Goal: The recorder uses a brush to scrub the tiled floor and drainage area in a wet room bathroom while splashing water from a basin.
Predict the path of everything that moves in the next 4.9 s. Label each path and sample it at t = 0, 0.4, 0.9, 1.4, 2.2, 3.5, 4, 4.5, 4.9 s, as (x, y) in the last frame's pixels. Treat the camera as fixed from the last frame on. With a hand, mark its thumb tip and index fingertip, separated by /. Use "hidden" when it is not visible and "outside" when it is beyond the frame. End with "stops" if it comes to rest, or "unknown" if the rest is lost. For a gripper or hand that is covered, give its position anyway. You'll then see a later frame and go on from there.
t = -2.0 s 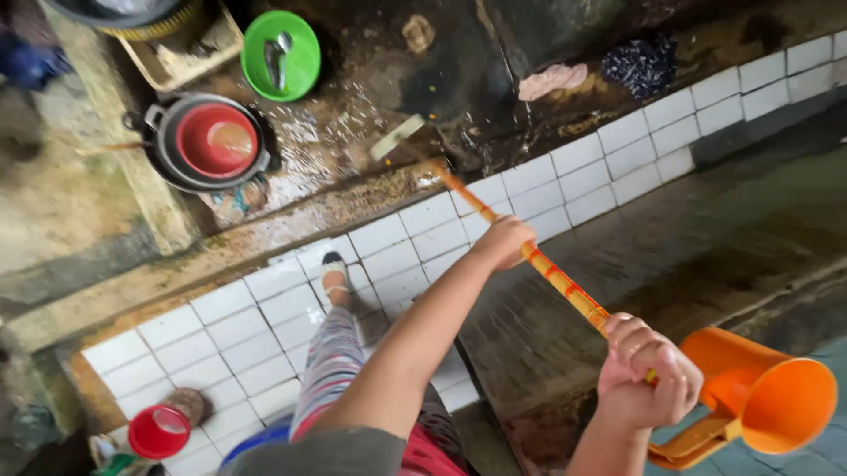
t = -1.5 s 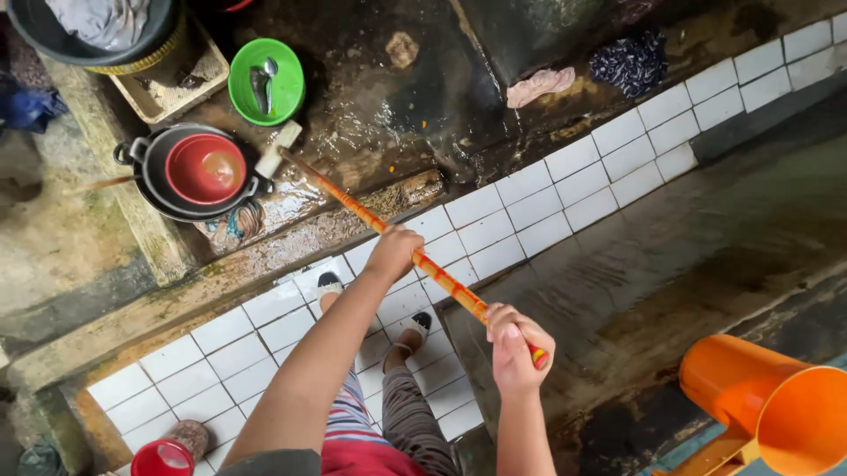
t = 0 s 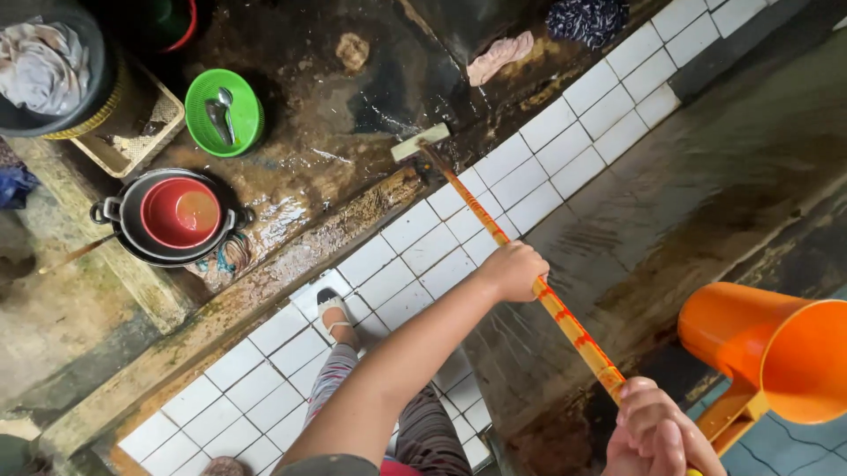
long-handled orange scrub brush: (519, 258) (456, 249) (450, 342) (276, 468) outside outside outside outside outside
left hand: (540, 283)/(537, 282) (490, 275)/(482, 270) (507, 346)/(502, 344) (351, 409)/(341, 418) (253, 432)/(243, 444) outside outside outside outside
right hand: (676, 432)/(648, 457) (578, 392)/(562, 400) outside outside outside outside outside outside outside

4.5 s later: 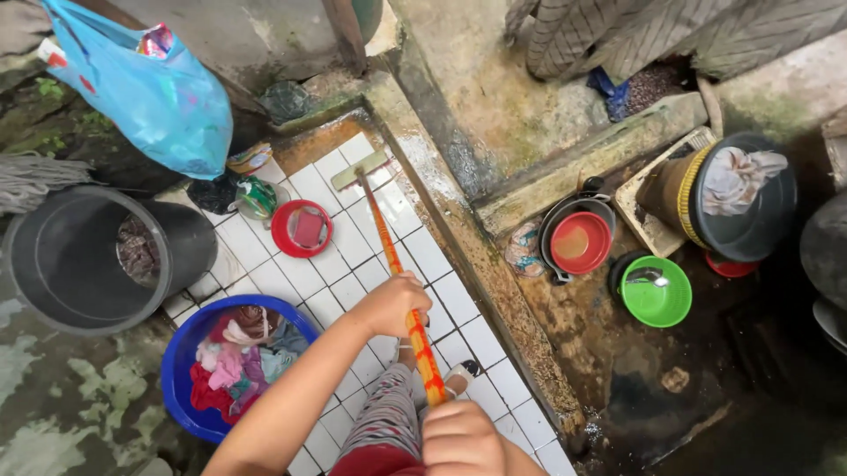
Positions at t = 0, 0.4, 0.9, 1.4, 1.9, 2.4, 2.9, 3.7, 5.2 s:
long-handled orange scrub brush: (402, 288) (412, 269) (460, 295) (376, 297) (337, 301) (316, 314) (313, 325) (399, 353) (384, 461)
small red plastic tub: (302, 229) (302, 229) (302, 229) (302, 229) (302, 229) (302, 229) (302, 229) (302, 229) (268, 383)
left hand: (420, 316)/(406, 310) (430, 298)/(422, 295) (474, 318)/(464, 317) (397, 306)/(388, 306) (372, 310)/(361, 313) (351, 313)/(341, 318) (342, 321)/(332, 325) (433, 339)/(423, 345) (413, 394)/(409, 410)
right hand: (423, 470)/(458, 461) (459, 426)/(475, 432) (538, 454)/(538, 457) (421, 428)/(430, 430) (373, 442)/(389, 445) (342, 462)/(370, 456) (326, 472)/(350, 467) outside outside

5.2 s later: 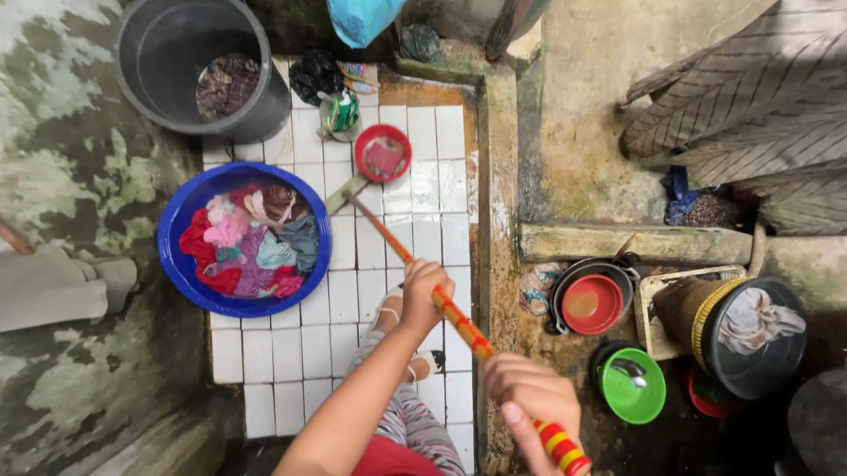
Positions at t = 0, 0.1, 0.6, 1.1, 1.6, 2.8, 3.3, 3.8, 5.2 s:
long-handled orange scrub brush: (430, 284) (442, 266) (444, 221) (346, 191) (406, 146) (431, 34) (425, 66) (460, 24) outside
small red plastic tub: (383, 153) (395, 136) (451, 86) (453, 94) stops
clear jar with green packet: (340, 114) (340, 114) (340, 114) (340, 114) (355, 32) (414, 125) stops
crumpled black plastic bag: (315, 77) (315, 77) (315, 77) (315, 77) (315, 77) outside (400, 89) stops
small printed sachet: (357, 75) (357, 75) (357, 75) (357, 75) (357, 75) outside outside hidden hidden
left hand: (449, 277)/(440, 287) (461, 266)/(450, 274) (463, 237)/(455, 240) (372, 203)/(366, 210) (435, 171)/(427, 180) (467, 92)/(459, 85) (456, 89)/(449, 91) (493, 59)/(491, 56) outside
right hand: (499, 411)/(512, 419) (511, 387)/(521, 398) (468, 328)/(479, 346) (379, 272)/(400, 279) (457, 213)/(459, 235) (507, 9)/(500, 54) (549, 93)/(548, 111) outside/(609, 32) outside

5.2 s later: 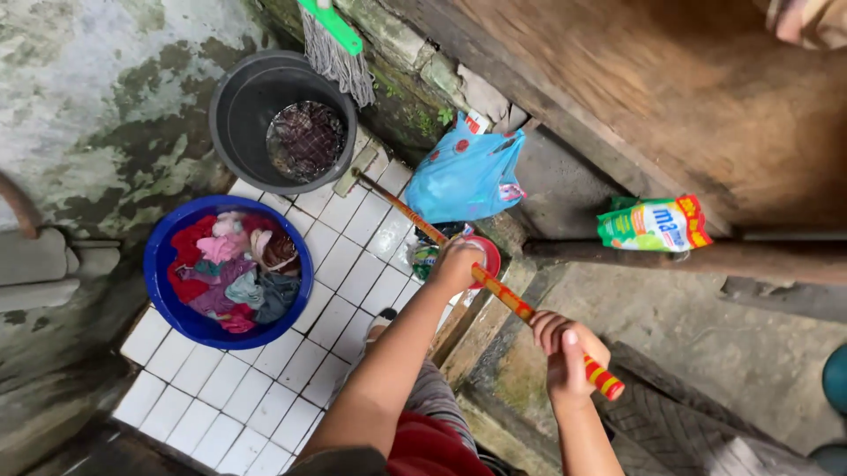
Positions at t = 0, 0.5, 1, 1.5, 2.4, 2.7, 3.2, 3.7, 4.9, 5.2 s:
long-handled orange scrub brush: (463, 264) (487, 334) (491, 355) (498, 355) (338, 345) (186, 363) (164, 374) (163, 392) (134, 422) (231, 352)
blue basin of laundry: (228, 271) (228, 271) (228, 271) (228, 271) (228, 271) (228, 271) (228, 271) (223, 273) (233, 347) (233, 347)
left hand: (483, 267)/(482, 267) (501, 346)/(499, 345) (505, 371)/(507, 369) (500, 358)/(500, 359) (377, 334)/(365, 330) (210, 321)/(218, 317) (161, 356)/(170, 355) (161, 383)/(170, 382) (134, 410)/(133, 415) (246, 343)/(232, 346)
right hand: (575, 333)/(565, 352) (583, 473)/(579, 474) outside outside (386, 468)/(391, 466) (105, 438)/(113, 428) (293, 322)/(297, 325) (289, 310)/(309, 308) (255, 392)/(253, 400) (197, 408)/(188, 439)

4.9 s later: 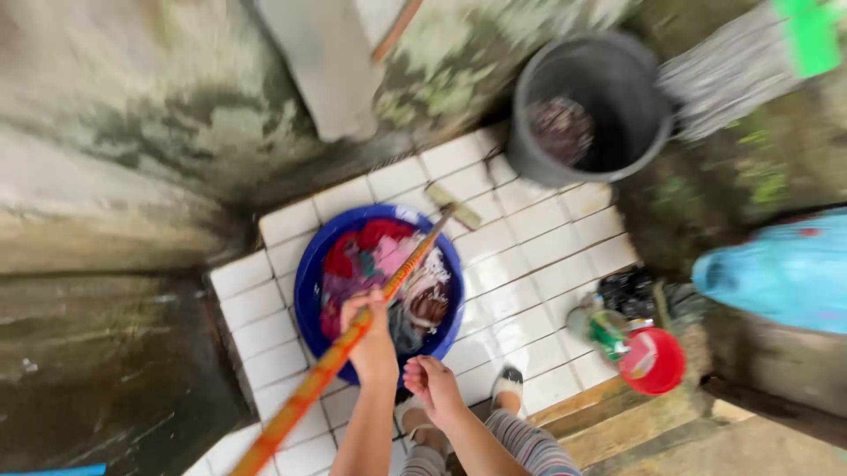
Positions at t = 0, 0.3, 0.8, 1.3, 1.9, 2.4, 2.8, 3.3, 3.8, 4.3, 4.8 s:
long-handled orange scrub brush: (371, 311) (551, 308) (641, 342) (634, 325) (726, 386) (755, 406) (676, 406) (770, 393) (837, 350) (705, 269) (641, 248)
left hand: (380, 299)/(373, 304) (573, 309)/(561, 302) (643, 367)/(644, 368) (635, 342)/(638, 341) (731, 419)/(736, 418) (763, 450)/(769, 452) (713, 470)/(717, 475) (765, 408)/(758, 397) (817, 382)/(817, 373) (651, 288)/(647, 287) (599, 263)/(590, 263)
right hand: (425, 357)/(413, 364) (664, 366)/(584, 393) (760, 457)/(732, 442) (751, 429)/(758, 445) outside unknown

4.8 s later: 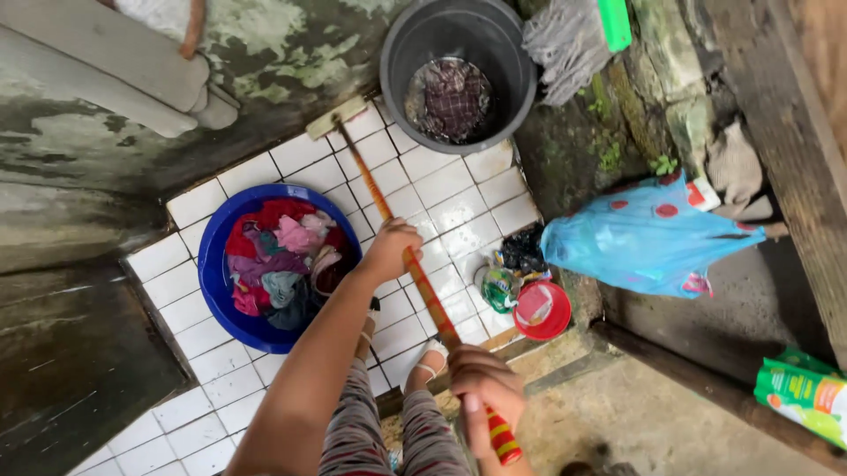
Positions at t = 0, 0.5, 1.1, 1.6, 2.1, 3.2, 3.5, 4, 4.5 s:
long-handled orange scrub brush: (408, 254) (377, 221) (170, 212) (130, 206) (232, 183) (221, 290) (225, 292) (241, 295) (267, 294)
left hand: (421, 252)/(409, 254) (406, 226)/(391, 228) (266, 219)/(248, 224) (247, 221)/(229, 221) (321, 202)/(307, 200) (284, 287)/(270, 290) (282, 286)/(268, 288) (299, 283)/(287, 290) (320, 284)/(310, 294)
right hand: (465, 394)/(458, 388) (366, 377)/(367, 376) (98, 321)/(86, 324) (5, 334)/(4, 340) (112, 309)/(133, 312) outside outside outside outside

